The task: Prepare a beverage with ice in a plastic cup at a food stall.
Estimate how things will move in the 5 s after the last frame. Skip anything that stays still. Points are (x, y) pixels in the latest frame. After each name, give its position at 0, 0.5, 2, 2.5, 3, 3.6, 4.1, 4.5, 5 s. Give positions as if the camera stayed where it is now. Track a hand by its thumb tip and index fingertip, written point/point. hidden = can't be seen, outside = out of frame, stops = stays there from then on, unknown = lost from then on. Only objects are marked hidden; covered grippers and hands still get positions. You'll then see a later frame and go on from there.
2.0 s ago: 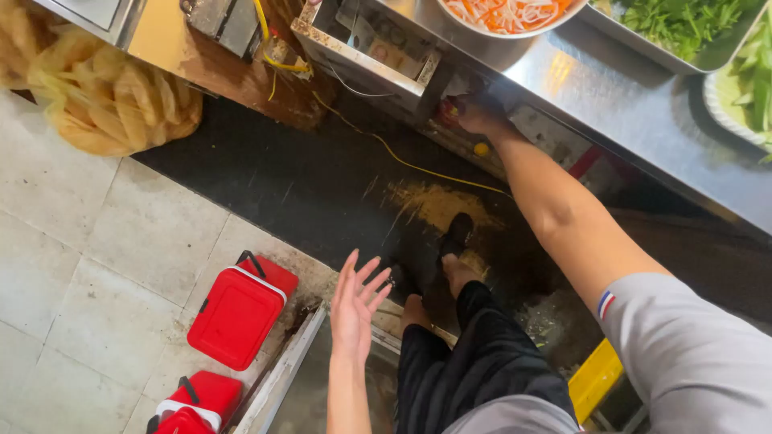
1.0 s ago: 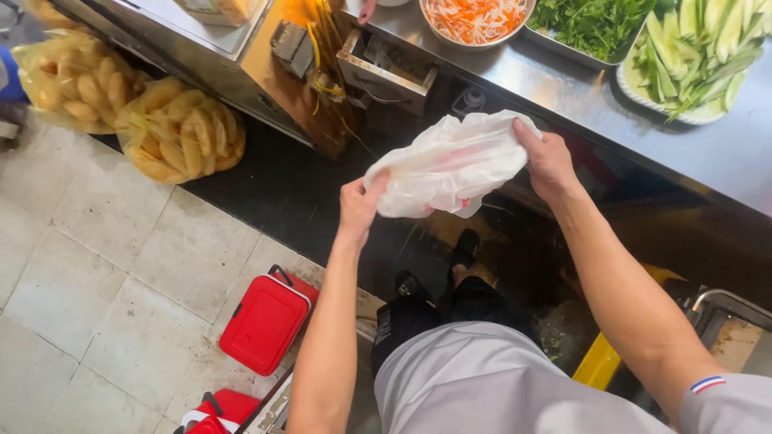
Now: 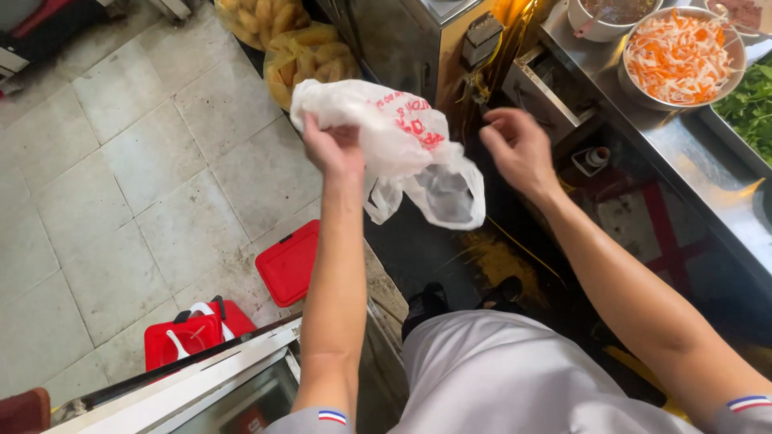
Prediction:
white plastic bag with red print: (392, 142) (363, 149) (414, 170) (470, 175) (495, 154) (424, 158) (415, 155) (450, 159) (445, 163)
left hand: (304, 113)/(320, 93) (204, 96)/(210, 96) (333, 116)/(340, 134) (421, 186)/(423, 158) (459, 198)/(457, 158) (354, 127)/(358, 105) (385, 130)/(390, 109) (430, 123)/(425, 117) (423, 117)/(418, 112)
right hand: (484, 133)/(490, 114) (500, 127)/(496, 134) (496, 110)/(484, 101) (538, 117)/(537, 103) (576, 81)/(551, 64) (561, 133)/(561, 104) (455, 112)/(454, 106) (453, 88)/(451, 62) (485, 84)/(483, 65)

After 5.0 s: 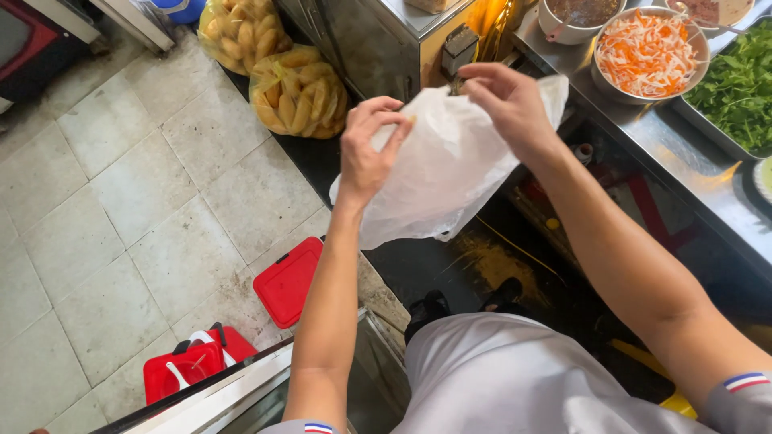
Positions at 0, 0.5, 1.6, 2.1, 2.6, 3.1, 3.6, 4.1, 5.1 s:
white plastic bag with red print: (434, 166) (391, 172) (497, 202) (595, 205) (587, 136) (550, 165) stops
clear plastic bag: hidden hidden hidden hidden hidden hidden hidden (562, 223) (474, 241)
green plastic bag: hidden hidden hidden hidden hidden hidden hidden (593, 227) (641, 183)
left hand: (409, 124)/(404, 120) (322, 146)/(325, 141) (474, 205)/(436, 170) (606, 235)/(594, 222) (552, 254)/(546, 248) (535, 255)/(534, 252) (518, 253)/(517, 251) (548, 226)/(562, 229) (452, 228)/(455, 223)
right hand: (466, 89)/(462, 71) (472, 103)/(463, 87) (520, 197)/(507, 194) (593, 244)/(605, 236) (616, 127)/(621, 121) (599, 152)/(604, 150) (678, 165)/(685, 163) (562, 265)/(566, 247) (667, 198)/(656, 196)

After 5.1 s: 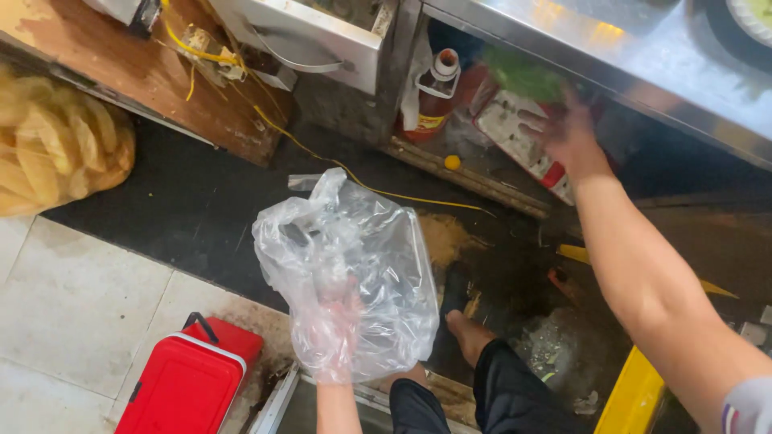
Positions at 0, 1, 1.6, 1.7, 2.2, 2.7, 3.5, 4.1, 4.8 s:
clear plastic bag: (350, 277) (187, 387) outside outside hidden outside (95, 347) (226, 352) (364, 292)
left hand: (307, 282)/(312, 263) (11, 392)/outside unknown
right hand: (566, 84)/(548, 84) (421, 180)/(350, 187) (234, 271)/(205, 206) (206, 160)/(206, 159) unknown

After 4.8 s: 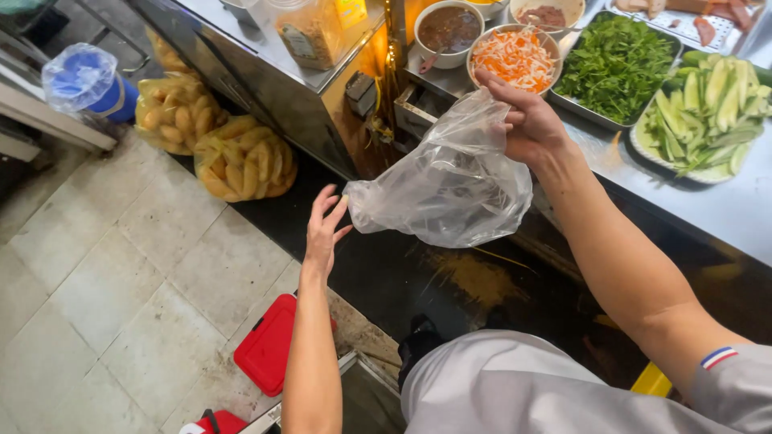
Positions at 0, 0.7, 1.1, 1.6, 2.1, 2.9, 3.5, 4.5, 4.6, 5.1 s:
clear plastic bag: (449, 178) (491, 193) (517, 213) outside outside (700, 45) (686, 47) (689, 29) (707, 10) outside
left hand: (349, 204)/(343, 192) (414, 151)/(402, 151) (461, 130)/(452, 134) (582, 169)/(573, 165) (676, 96)/(662, 85) outside outside outside outside (691, 65)/(727, 37)
right hand: (498, 86)/(481, 70) (612, 168)/(620, 166) (695, 165)/(687, 175) outside outside outside outside outside outside outside

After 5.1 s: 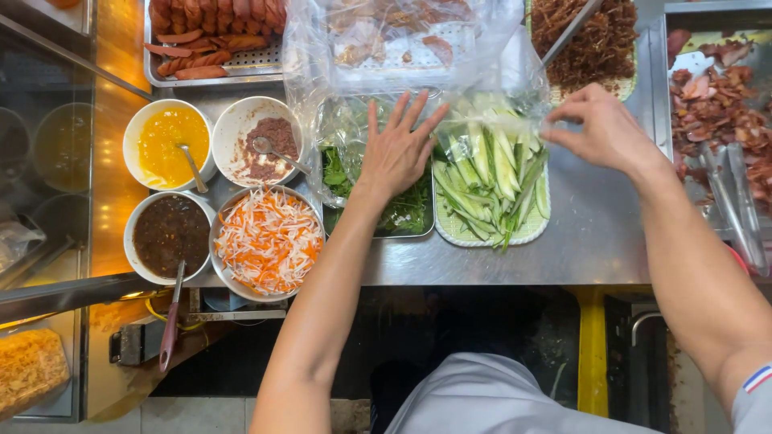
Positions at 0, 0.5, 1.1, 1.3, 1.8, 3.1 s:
clear plastic bag: (416, 66) (428, 57) (437, 67) (426, 74) (419, 90) hidden
left hand: (436, 141)/(449, 103) (422, 117)/(429, 92) (381, 148)/(394, 96) (374, 146)/(388, 102) (408, 174)/(390, 121) outside
right hand: (547, 140)/(550, 116) (569, 76)/(579, 71) (577, 86)/(573, 69) (567, 92)/(568, 76) (553, 136)/(590, 64) outside

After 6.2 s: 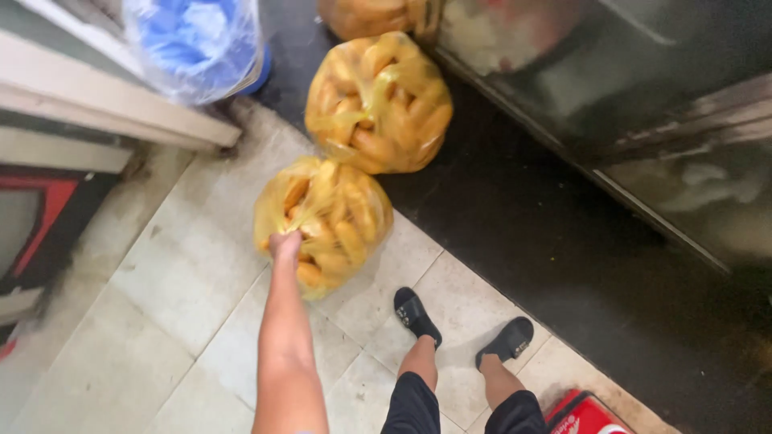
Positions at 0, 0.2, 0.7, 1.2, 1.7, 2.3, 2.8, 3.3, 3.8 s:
yellow bag of bread rolls: (323, 223) (321, 226) outside outside outside hidden hidden hidden hidden
steel-framed glass cabinet door: (694, 199) (694, 199) outside outside (771, 362) outside outside outside outside
left hand: (302, 229)/(292, 226) (323, 204)/(313, 206) outside unknown

